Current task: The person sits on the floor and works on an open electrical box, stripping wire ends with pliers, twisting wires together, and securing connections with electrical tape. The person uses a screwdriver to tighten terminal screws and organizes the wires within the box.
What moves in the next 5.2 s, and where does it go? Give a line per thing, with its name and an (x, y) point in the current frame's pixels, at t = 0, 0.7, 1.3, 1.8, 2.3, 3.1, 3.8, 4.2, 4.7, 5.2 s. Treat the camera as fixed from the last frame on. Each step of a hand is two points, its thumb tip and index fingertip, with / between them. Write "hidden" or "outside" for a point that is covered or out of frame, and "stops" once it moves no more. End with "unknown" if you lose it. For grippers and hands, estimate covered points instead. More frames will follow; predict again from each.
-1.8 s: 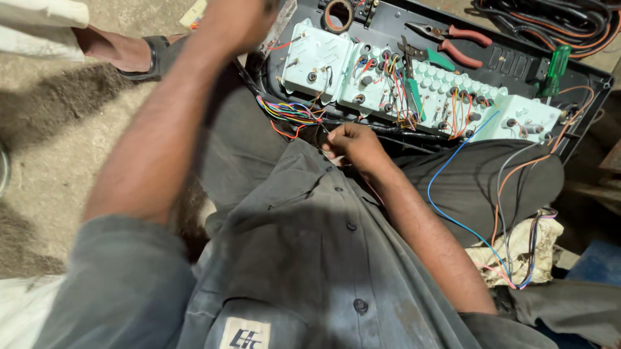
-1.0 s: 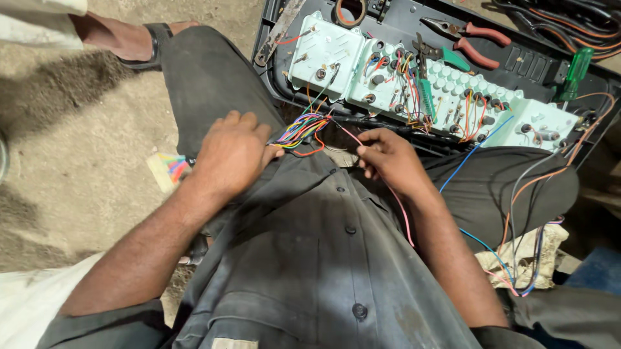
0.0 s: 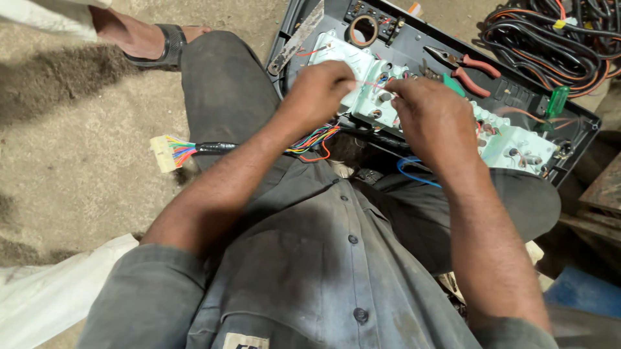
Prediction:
long pink wire: (380, 88) (433, 53) (402, 16) (455, 87) (427, 158) (421, 203) (426, 190) (406, 171) (409, 169) (405, 101)
red-handled needle-nose pliers: (462, 67) (462, 67) (462, 67) (462, 67) (462, 67) (462, 67) (462, 67) (460, 68) (520, 57) (434, 121)
left hand: (354, 85)/(353, 79) (316, 74)/(315, 64) (337, 72)/(334, 30) (377, 90)/(377, 86) (382, 160)/(380, 154) (363, 154)/(363, 149) (376, 127)/(374, 121) (365, 81)/(361, 71) (362, 86)/(358, 78) (387, 99)/(379, 96)
right hand: (396, 101)/(393, 87) (510, 62)/(504, 49) (436, 31)/(435, 21) (463, 56)/(471, 38) (493, 94)/(491, 86) (548, 232)/(583, 192) (524, 182)/(532, 177) (464, 94)/(467, 83) (537, 69)/(543, 71) (447, 151)/(429, 150)

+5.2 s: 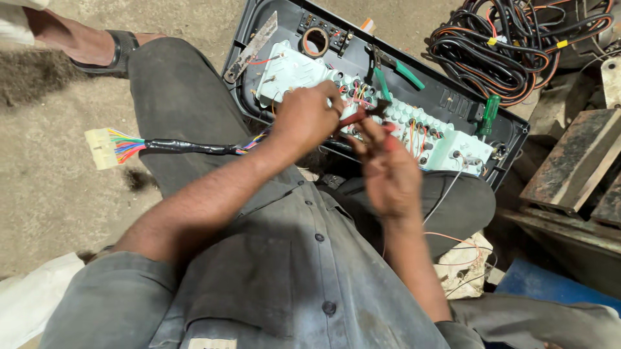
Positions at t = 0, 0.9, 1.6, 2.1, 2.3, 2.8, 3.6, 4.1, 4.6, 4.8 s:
long pink wire: (355, 105) (365, 135) (383, 139) (387, 144) (388, 143) (391, 146) (381, 165) stops
red-handled needle-nose pliers: (371, 118) (324, 149) (333, 127) (334, 129) (332, 131) (333, 131) (339, 131) (333, 132) stops
left hand: (338, 103)/(331, 100) (306, 84)/(306, 85) (320, 109)/(320, 109) (322, 110)/(324, 112) (323, 111)/(323, 111) (322, 112)/(321, 111) (318, 115)/(319, 115) (320, 120)/(321, 116) (319, 118)/(318, 119) (320, 120)/(320, 126)
right hand: (391, 149)/(376, 149) (316, 170)/(315, 159) (321, 148)/(318, 139) (320, 160)/(317, 142) (321, 161)/(321, 138) (333, 155)/(331, 146) (336, 162)/(343, 134) (333, 163)/(337, 134) (332, 161)/(335, 137) (336, 157)/(338, 138)

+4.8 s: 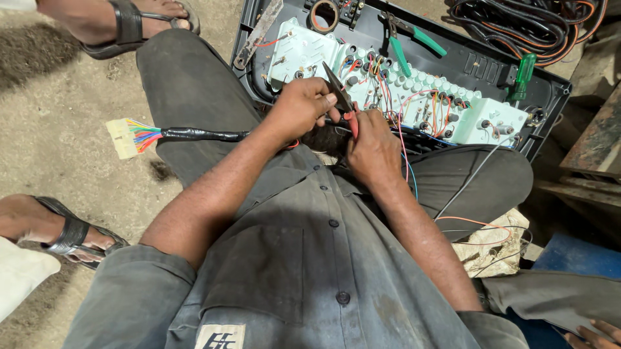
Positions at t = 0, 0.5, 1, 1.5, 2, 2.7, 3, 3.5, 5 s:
red-handled needle-nose pliers: (347, 111) (336, 120) (451, 40) (434, 27) stops
left hand: (334, 99)/(335, 106) (303, 89)/(302, 100) (279, 79)/(273, 70) (285, 129)/(284, 116) (289, 123)/(288, 119) (273, 82)/(266, 69) (265, 79)/(263, 72) (279, 70)/(281, 64) (293, 61)/(295, 52)
right hand: (353, 137)/(354, 116) (355, 144)/(332, 122) (437, 56)/(460, 58) (306, 115)/(308, 100) (307, 112)/(310, 109) (308, 118)/(305, 107) (306, 75)/(303, 66) (304, 42)/(308, 43) (305, 46)/(306, 45)

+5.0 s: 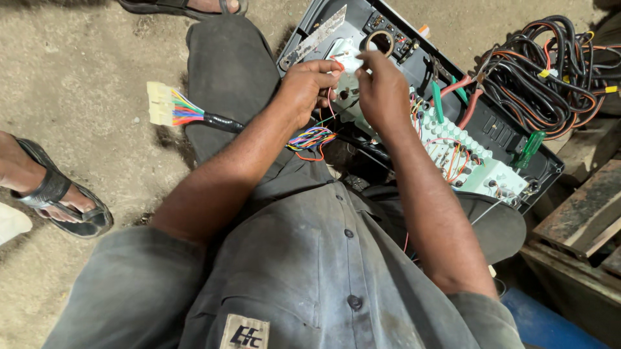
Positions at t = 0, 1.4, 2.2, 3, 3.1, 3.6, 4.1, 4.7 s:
left hand: (337, 78)/(341, 71) (338, 78)/(344, 67) (336, 76)/(342, 67) (332, 77)/(339, 68) (333, 75)/(339, 68) (332, 75)/(338, 67) (333, 74)/(339, 63) (318, 53)/(322, 39)
right hand: (356, 70)/(356, 70) (353, 72)/(347, 74) (350, 67)/(351, 70) (347, 74)/(342, 80) (345, 80)/(352, 69) (350, 71)/(343, 76) (350, 67)/(341, 80) (346, 60)/(342, 69)

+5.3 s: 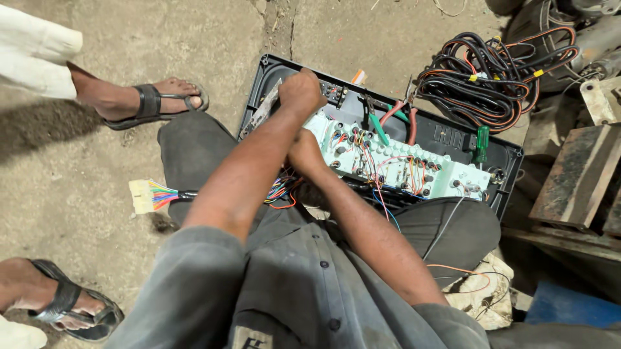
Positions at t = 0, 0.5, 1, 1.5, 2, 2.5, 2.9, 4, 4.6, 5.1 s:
roll of black electrical tape: (310, 97) (363, 155) (344, 174) (324, 193) (273, 140) (279, 139) (265, 142) (272, 122) (263, 135) (272, 123)
left hand: (324, 94)/(309, 73) (350, 183)/(362, 118) outside (309, 200)/(311, 157) (279, 137)/(281, 137) (278, 131)/(281, 138) (261, 139)/(266, 137) (270, 112)/(267, 123) (263, 137)/(256, 139) (260, 115)/(263, 121)
right hand: (274, 132)/(277, 136) (281, 127)/(274, 124) (285, 126)/(284, 132) (291, 126)/(284, 131) (288, 129)/(285, 131) (297, 125)/(295, 126) (278, 134)/(281, 131) (271, 123)/(273, 130) (269, 133)/(273, 143) (276, 136)/(282, 136)

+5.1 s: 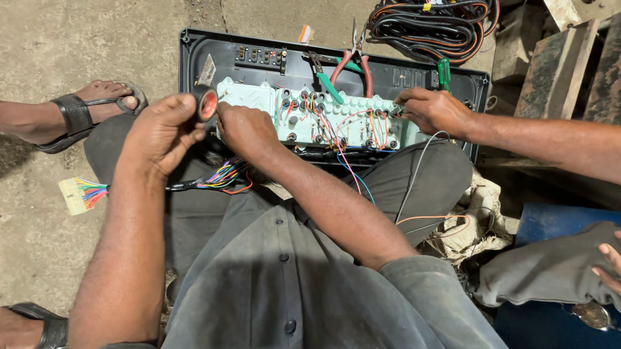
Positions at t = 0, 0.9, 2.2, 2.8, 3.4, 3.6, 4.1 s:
roll of black electrical tape: (204, 104) (202, 119) (212, 115) (221, 105) (213, 131) (214, 130) (219, 116)
left hand: (190, 98)/(197, 105) (200, 108)/(204, 116) (203, 94)/(212, 102) (210, 86)/(209, 93) (216, 102)/(220, 106) (215, 99)/(215, 102) (213, 94)/(221, 96)
right hand: (220, 118)/(227, 116) (213, 108)/(217, 114) (229, 107)/(231, 110) (215, 108)/(223, 112) (215, 124)/(221, 104) (221, 124)/(211, 100) (223, 120)/(228, 91)

